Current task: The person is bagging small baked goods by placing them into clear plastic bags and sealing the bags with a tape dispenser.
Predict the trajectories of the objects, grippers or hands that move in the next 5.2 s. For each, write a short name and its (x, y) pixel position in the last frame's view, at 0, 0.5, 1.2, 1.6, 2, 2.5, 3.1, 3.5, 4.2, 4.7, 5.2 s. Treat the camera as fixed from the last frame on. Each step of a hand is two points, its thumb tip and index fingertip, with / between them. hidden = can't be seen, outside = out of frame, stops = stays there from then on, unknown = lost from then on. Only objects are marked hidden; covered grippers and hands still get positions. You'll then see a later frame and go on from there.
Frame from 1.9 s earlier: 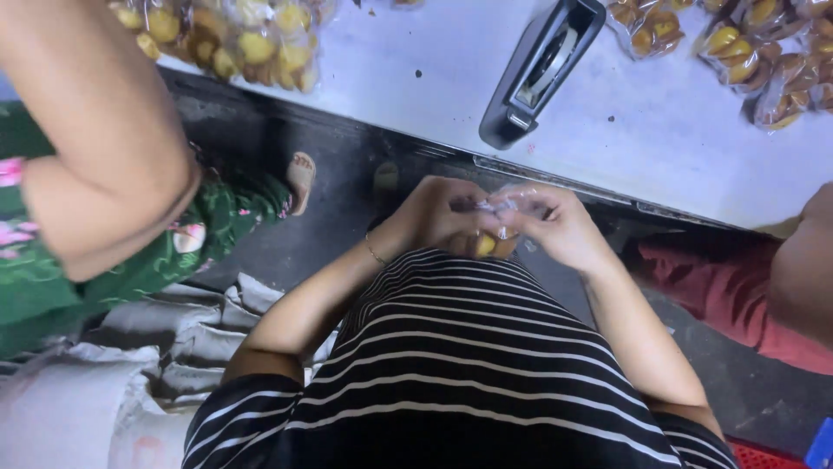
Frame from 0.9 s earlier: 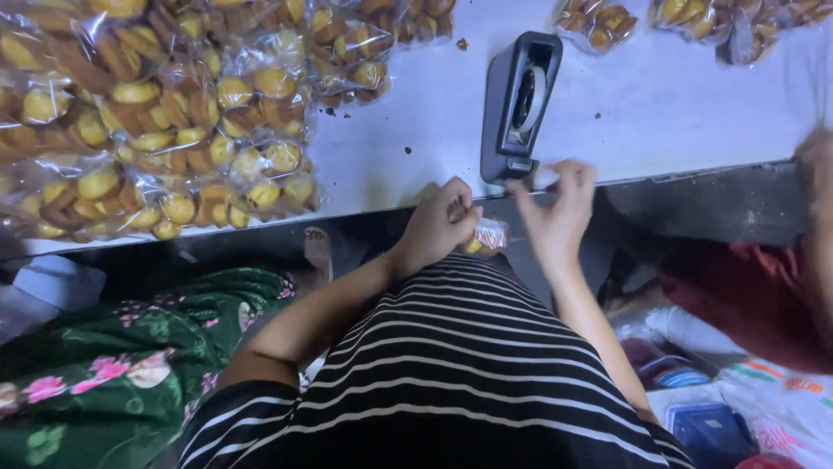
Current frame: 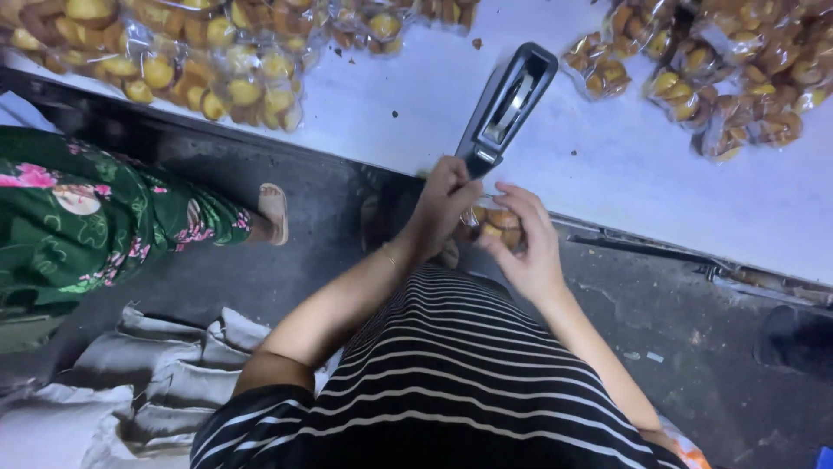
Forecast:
clear bag of small cakes: hidden hidden (408, 179) (452, 225) (468, 261) (469, 225) (460, 170) (579, 22) hidden hidden hidden
clear bag of small cakes: hidden hidden hidden hidden hidden hidden hidden outside (432, 190) (491, 263) (470, 272)
left hand: (478, 187)/(474, 182) outside (426, 174)/(432, 159) (457, 213)/(459, 210) (467, 250)/(460, 250) (455, 205)/(442, 211) (458, 169)/(452, 166) outside (430, 129)/(431, 133) (494, 261)/(495, 257) (465, 267)/(461, 262)
right hand: (484, 233)/(501, 198) (514, 90)/(549, 42) (415, 182)/(423, 165) (474, 194)/(476, 184) (479, 253)/(478, 251) (486, 143)/(489, 144) (469, 149)/(482, 136) (520, 71)/(595, 50) (445, 192)/(450, 185) (499, 240)/(501, 204) (477, 264)/(473, 263)

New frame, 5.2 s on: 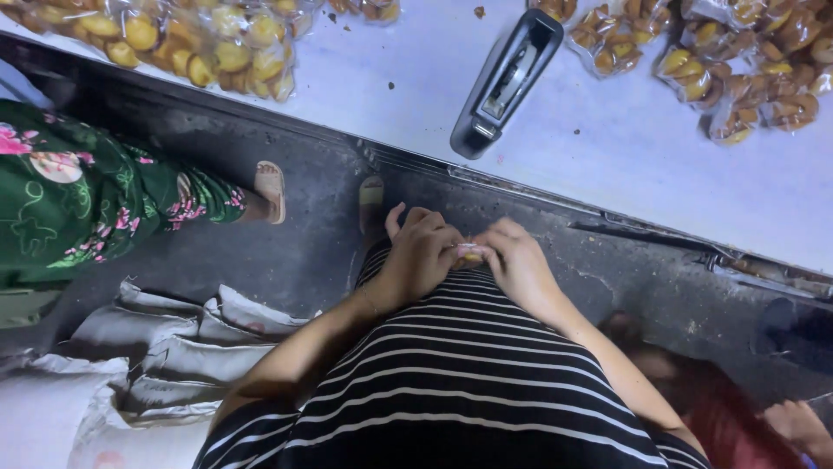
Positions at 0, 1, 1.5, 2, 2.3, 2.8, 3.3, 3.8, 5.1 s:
clear bag of small cakes: (469, 255) (425, 131) outside hidden hidden hidden hidden hidden hidden
clear bag of small cakes: hidden outside outside (373, 3) (523, 223) (500, 276) (461, 248) (426, 187) (695, 20)
clear bag of small cakes: (254, 65) (254, 65) (254, 65) (254, 65) (254, 65) (254, 65) (254, 65) (254, 65) (251, 47)
left hand: (463, 250)/(460, 245) (422, 122)/(420, 110) outside (345, 0)/(349, 13) (487, 194)/(479, 161) (512, 247)/(507, 245) (463, 237)/(462, 216) (439, 179)/(424, 179) (289, 64)/(292, 46)
right hand: (476, 247)/(472, 246) (435, 136)/(440, 122) (531, 45)/(594, 37) (469, 55)/(504, 37) (561, 186)/(639, 153) (504, 269)/(506, 252) (471, 240)/(472, 218) (451, 180)/(462, 200) (598, 125)/(626, 86)

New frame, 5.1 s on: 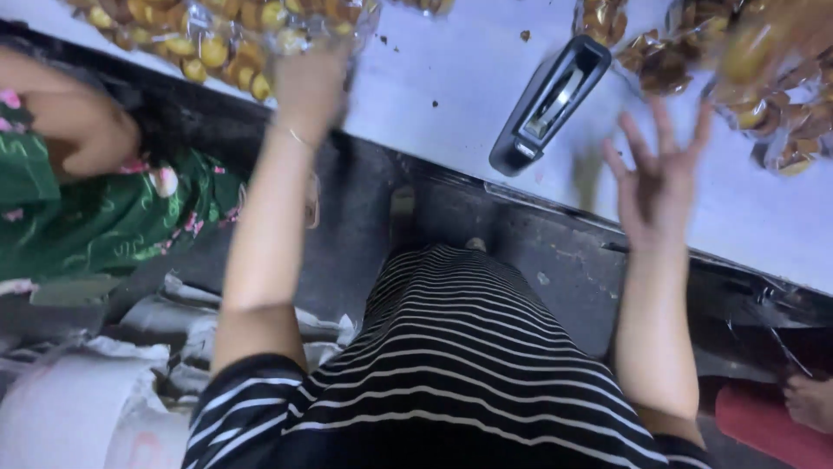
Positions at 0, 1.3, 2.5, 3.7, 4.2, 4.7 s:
clear bag of small cakes: (310, 63) (439, 189) (493, 209) hidden hidden hidden
clear bag of small cakes: hidden hidden hidden hidden (410, 55) (480, 225)
left hand: (343, 79)/(348, 62) (456, 182)/(461, 164) (491, 182)/(480, 172) outside outside (484, 197)/(485, 186)
right hand: (649, 147)/(680, 108) (460, 182)/(460, 161) (527, 176)/(535, 182) (470, 67)/(478, 31) (436, 63)/(443, 41) (489, 242)/(497, 239)

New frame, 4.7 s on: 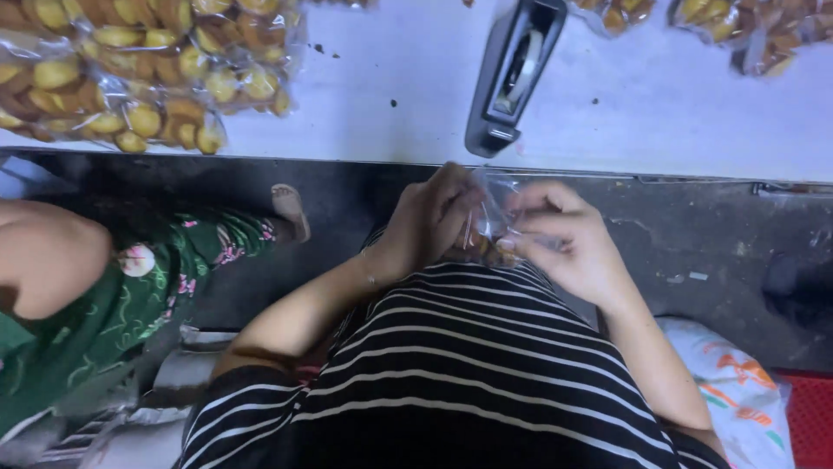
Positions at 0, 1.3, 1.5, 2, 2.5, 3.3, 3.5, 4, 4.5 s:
clear bag of small cakes: (485, 232) (497, 232) (469, 198) (436, 165) (439, 140) (530, 168) (553, 188) (559, 205) (555, 158)
left hand: (483, 202)/(479, 189) (493, 211)/(475, 219) (462, 178)/(448, 180) (437, 141)/(424, 134) (423, 114)/(429, 88) (501, 131)/(507, 115) (536, 159)/(512, 138) (552, 195)/(539, 142) (538, 137)/(531, 126)
right hand: (500, 247)/(507, 242) (502, 206)/(510, 226) (508, 126)/(519, 129) (456, 155)/(454, 147) (448, 132)/(455, 109) (580, 156)/(549, 138) (604, 176)/(574, 149) (603, 189)/(582, 166) (613, 159)/(600, 115)

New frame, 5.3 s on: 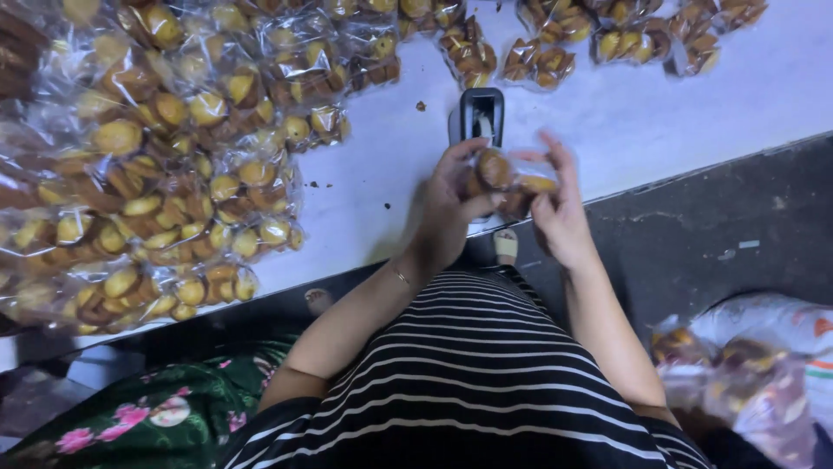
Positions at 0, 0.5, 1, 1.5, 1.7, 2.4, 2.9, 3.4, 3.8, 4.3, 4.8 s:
clear bag of small cakes: (510, 182) (629, 151) outside hidden hidden hidden hidden hidden hidden hidden hidden
clear bag of small cakes: hidden hidden hidden hidden hidden (106, 160) (453, 221) (628, 271) (658, 279) (601, 275) (541, 285)
left hand: (508, 198)/(488, 145) (608, 134)/(600, 114) (580, 176)/(578, 156) (528, 228)/(512, 175) (467, 202)/(471, 172) (22, 146)/(47, 153) (426, 212)/(429, 194) (632, 265)/(623, 243) (645, 256)/(641, 261) (610, 270)/(608, 255) (541, 283)/(525, 267)
right hand: (532, 195)/(552, 136) (668, 152)/(653, 124) (650, 146)/(649, 139) (584, 160)/(591, 97) (528, 158)/(457, 137) (384, 194)/(371, 164) (477, 195)/(477, 184) (652, 263)/(651, 252) (678, 276)/(688, 271) (603, 242)/(589, 219) (549, 270)/(536, 270)

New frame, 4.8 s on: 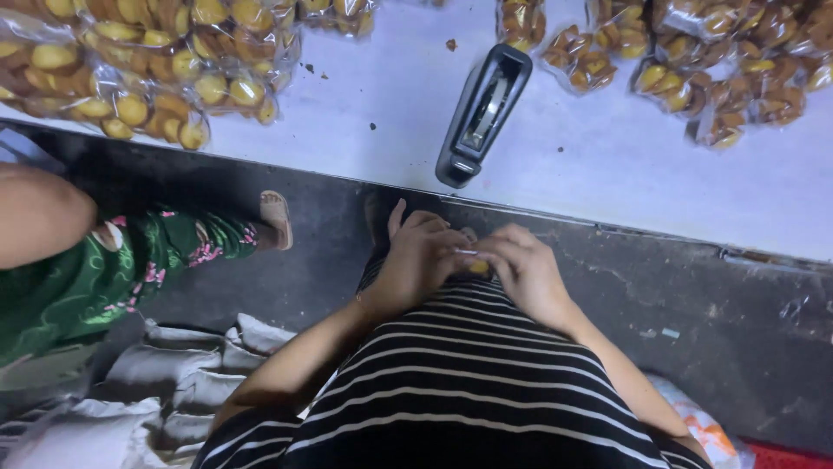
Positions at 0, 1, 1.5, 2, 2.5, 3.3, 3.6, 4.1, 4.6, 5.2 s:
dark tape dispenser: (483, 115) (483, 115) (483, 115) (483, 115) (483, 115) (456, 40) (435, 34) (446, 41) stops
clear bag of small cakes: (471, 263) (406, 188) (395, 172) (496, 198) (537, 259) hidden hidden hidden hidden hidden
clear bag of small cakes: hidden hidden hidden hidden hidden hidden outside outside (435, 200) (462, 242)
left hand: (472, 261)/(465, 242) (405, 166)/(411, 149) (404, 150)/(411, 120) (497, 173)/(499, 152) (524, 257)/(522, 223) outside outside outside (443, 183)/(438, 178) (459, 233)/(460, 215)
right hand: (485, 252)/(473, 247) (424, 176)/(427, 166) (452, 131)/(428, 133) (506, 189)/(507, 177) (551, 242)/(545, 215) (424, 113)/(465, 69) (409, 74)/(400, 120) outside (451, 168)/(446, 158) (473, 233)/(469, 234)

